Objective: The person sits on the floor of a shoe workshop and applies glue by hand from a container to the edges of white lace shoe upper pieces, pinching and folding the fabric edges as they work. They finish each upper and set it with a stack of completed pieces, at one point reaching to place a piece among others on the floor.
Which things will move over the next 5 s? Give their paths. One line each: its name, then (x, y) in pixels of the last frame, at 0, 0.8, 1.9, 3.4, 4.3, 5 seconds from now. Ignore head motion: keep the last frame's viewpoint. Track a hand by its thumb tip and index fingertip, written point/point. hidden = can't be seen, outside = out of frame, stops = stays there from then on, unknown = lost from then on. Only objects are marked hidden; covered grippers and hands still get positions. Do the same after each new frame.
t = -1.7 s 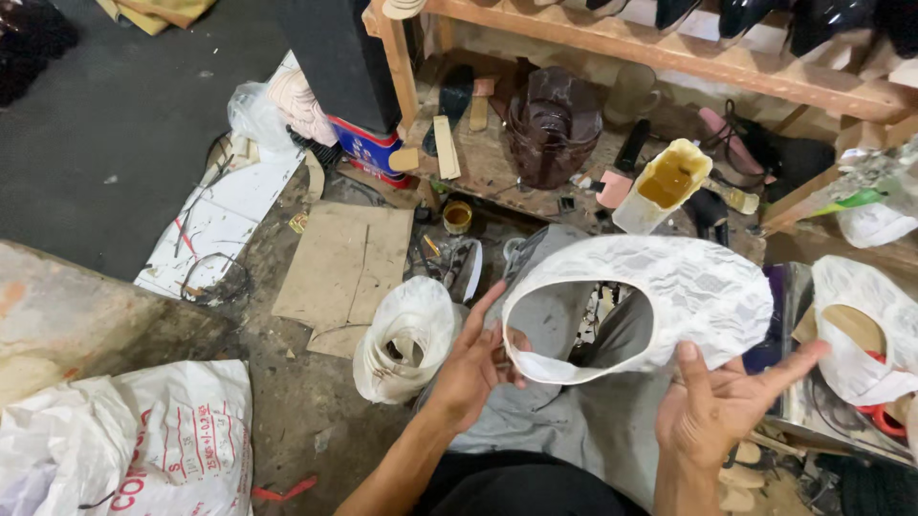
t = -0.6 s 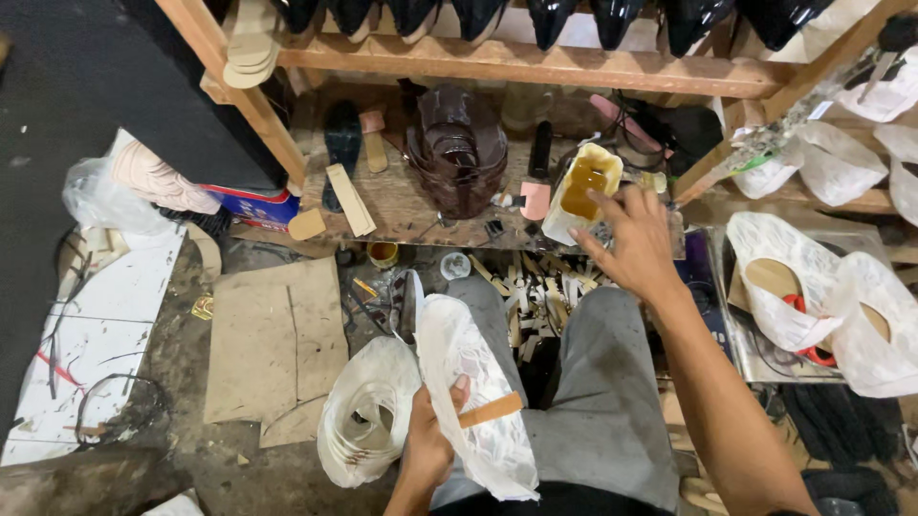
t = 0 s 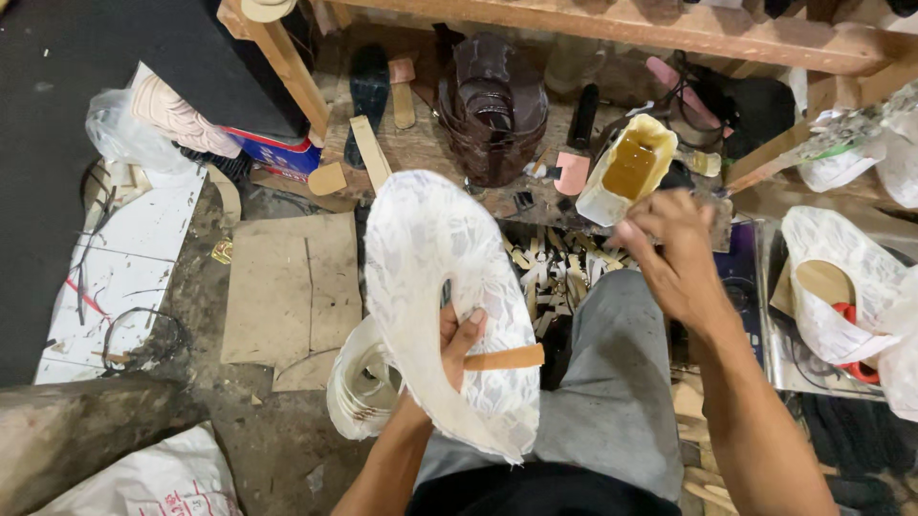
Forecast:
white lace shoe upper: (448, 312) (583, 396) (595, 414) (599, 460) (596, 469) (567, 425)
left hand: (480, 313)/(486, 314) (576, 372)/(577, 364) (573, 382)/(573, 357) (580, 399)/(573, 365) (570, 393)/(565, 354) (549, 380)/(556, 364)
right hand: (621, 233)/(612, 234) (759, 448)/(653, 359) (719, 478)/(670, 415) (728, 494)/(642, 408) (700, 497)/(642, 430) (662, 240)/(680, 216)

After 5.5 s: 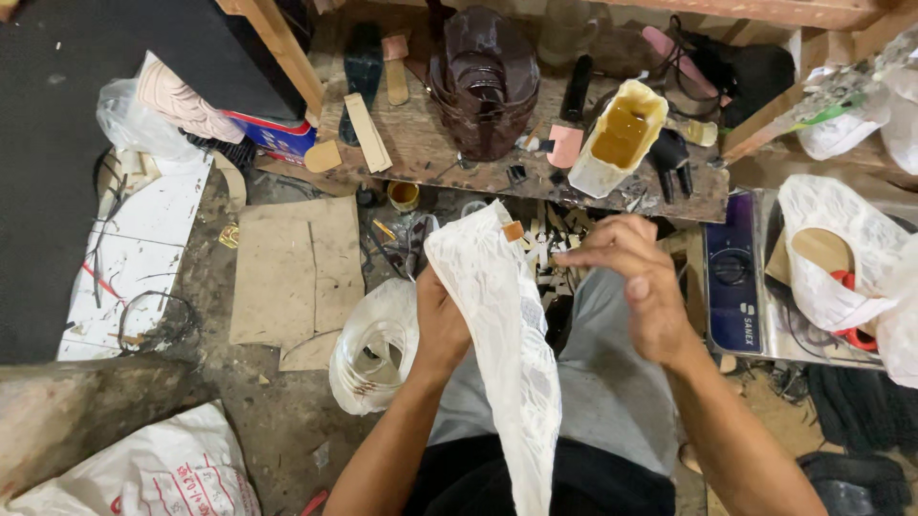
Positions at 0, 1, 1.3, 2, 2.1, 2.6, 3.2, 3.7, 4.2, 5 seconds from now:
white lace shoe upper: (499, 337) (504, 365) (510, 368) (474, 357) (465, 355) (470, 351) (465, 375) (460, 372) (453, 369) (482, 359)
left hand: (491, 274)/(489, 249) (501, 296)/(483, 258) (506, 296)/(487, 257) (508, 304)/(518, 304) (505, 298)/(517, 298) (507, 288)/(518, 283) (507, 299)/(521, 295) (498, 292)/(508, 284) (496, 316)/(494, 287) (525, 301)/(535, 290)
right hand: (637, 281)/(568, 260) (633, 390)/(564, 324) (622, 383)/(567, 326) (610, 162)/(620, 154) (593, 159)/(623, 146) (612, 284)/(545, 253) (616, 336)/(548, 285) (632, 350)/(561, 303) (637, 197)/(628, 182) (673, 277)/(564, 267)

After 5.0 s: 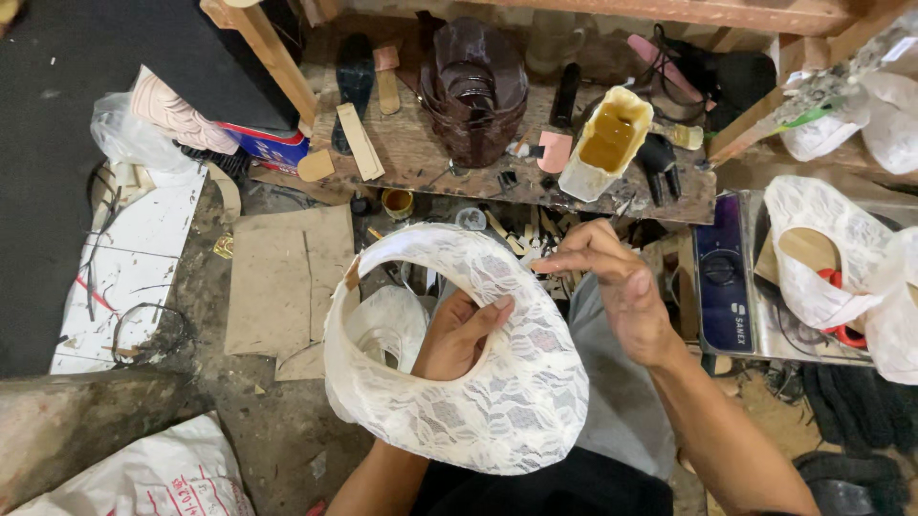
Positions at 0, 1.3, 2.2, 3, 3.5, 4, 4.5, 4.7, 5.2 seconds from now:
white lace shoe upper: (459, 365) (458, 375) (463, 366) (437, 375) (477, 370) (474, 382) (459, 372) (462, 374) (448, 365)
left hand: (502, 305)/(513, 294) (509, 338)/(514, 314) (511, 332)/(528, 315) (475, 337)/(496, 317) (515, 336)/(540, 314) (511, 344)/(536, 325) (493, 325)/(518, 306) (493, 322)/(520, 307) (480, 323)/(490, 295)
right hand: (645, 276)/(540, 269) (571, 338)/(563, 284) (606, 306)/(563, 302) (593, 158)/(623, 160) (696, 274)/(570, 290) (706, 302)/(571, 299) (706, 319)/(585, 293) (683, 327)/(580, 286) (664, 307)/(600, 271)

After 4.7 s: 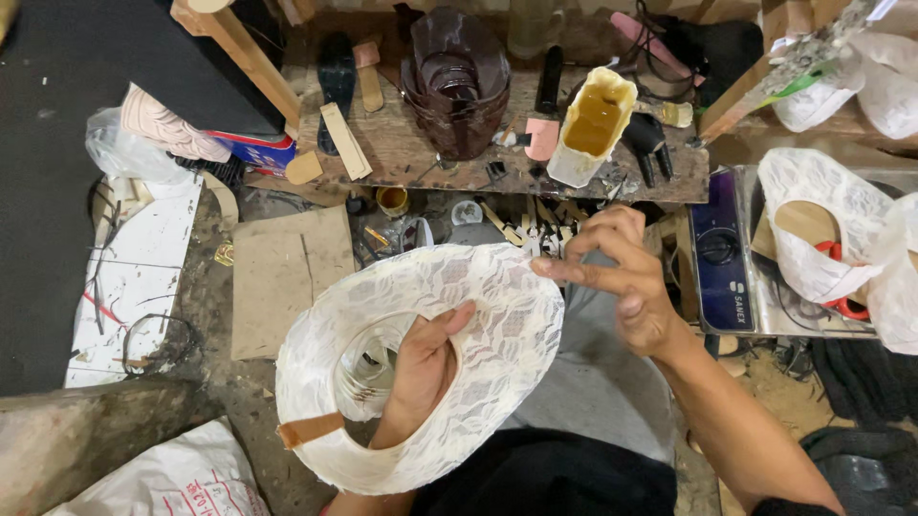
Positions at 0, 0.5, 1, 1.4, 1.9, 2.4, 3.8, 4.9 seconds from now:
white lace shoe upper: (433, 361) (419, 353) (413, 370) (428, 346) (435, 357) (422, 355) (430, 329) (409, 352)
left hand: (462, 307)/(490, 291) (449, 309)/(461, 281) (447, 327)/(460, 295) (463, 301)/(478, 271) (462, 309)/(477, 278) (447, 305)/(454, 272) (472, 305)/(477, 260) (466, 323)/(463, 316)
right hand: (640, 298)/(545, 265) (623, 279)/(563, 247) (560, 135)/(597, 140) (659, 228)/(546, 232) (657, 276)/(554, 250) (618, 334)/(540, 280) (620, 282)/(533, 254) (561, 132)/(580, 119)

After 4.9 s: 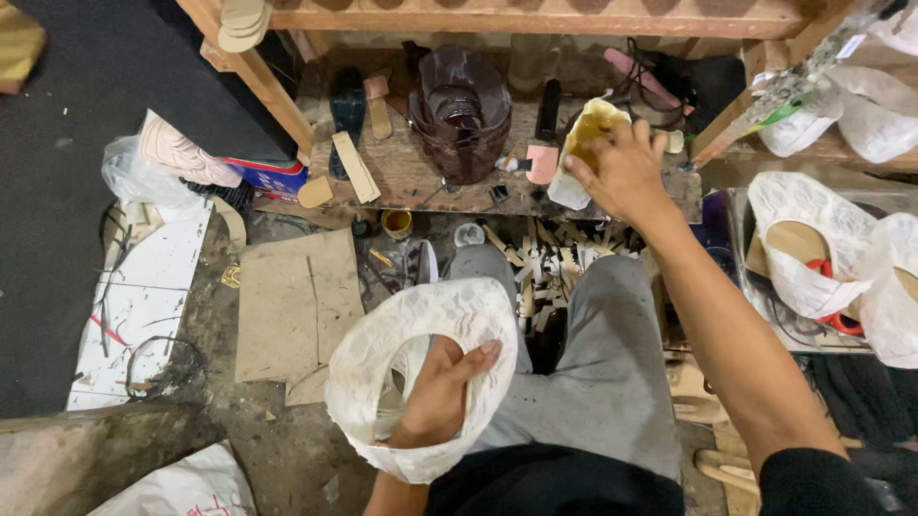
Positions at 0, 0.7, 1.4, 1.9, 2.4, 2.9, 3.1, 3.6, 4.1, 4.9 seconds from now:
white lace shoe upper: (425, 373) (454, 339) (452, 343) (427, 323) (425, 330) (470, 311) (480, 325) (464, 313) (460, 308) (523, 339)
left hand: (479, 345)/(476, 337) (514, 311)/(500, 352) (505, 305)/(515, 313) (486, 311)/(480, 279) (477, 325)/(473, 315) (519, 304)/(499, 323) (525, 313)/(504, 336) (501, 308)/(493, 319) (498, 305)/(487, 316) (490, 308)/(484, 276)
right hand: (566, 165)/(582, 152) (660, 293)/(557, 274) (639, 348)/(552, 321) (617, 270)/(581, 253) (577, 177)/(597, 184) (631, 325)/(557, 295) (629, 331)/(561, 286) (603, 390)/(541, 334) (574, 392)/(545, 330) (598, 431)/(570, 391)

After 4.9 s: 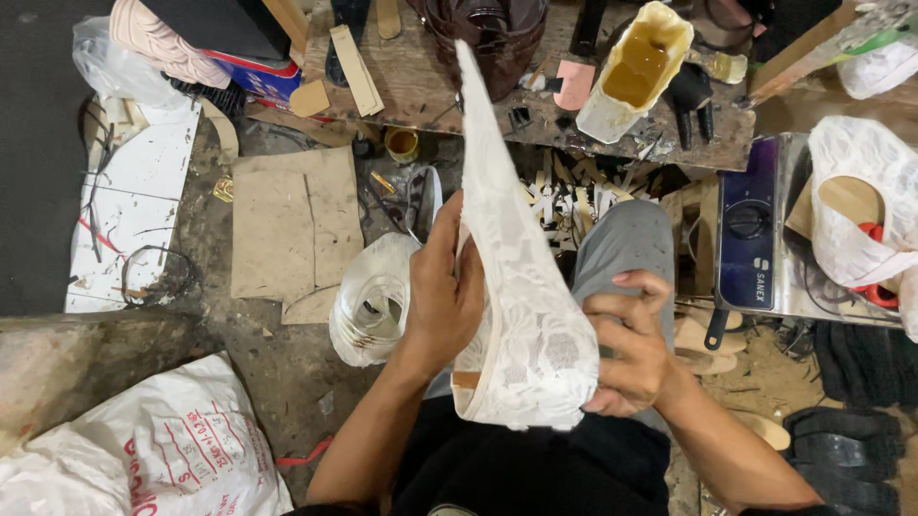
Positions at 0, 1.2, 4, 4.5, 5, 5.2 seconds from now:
white lace shoe upper: (516, 287) (396, 216) outside outside (899, 295) (883, 289)
left hand: (481, 246)/(478, 207) (485, 180)/(462, 142) unknown
right hand: (589, 399)/(563, 348) (573, 316)/(670, 188) outside (900, 317)/outside (839, 284)/(894, 329) (817, 298)/(854, 331)

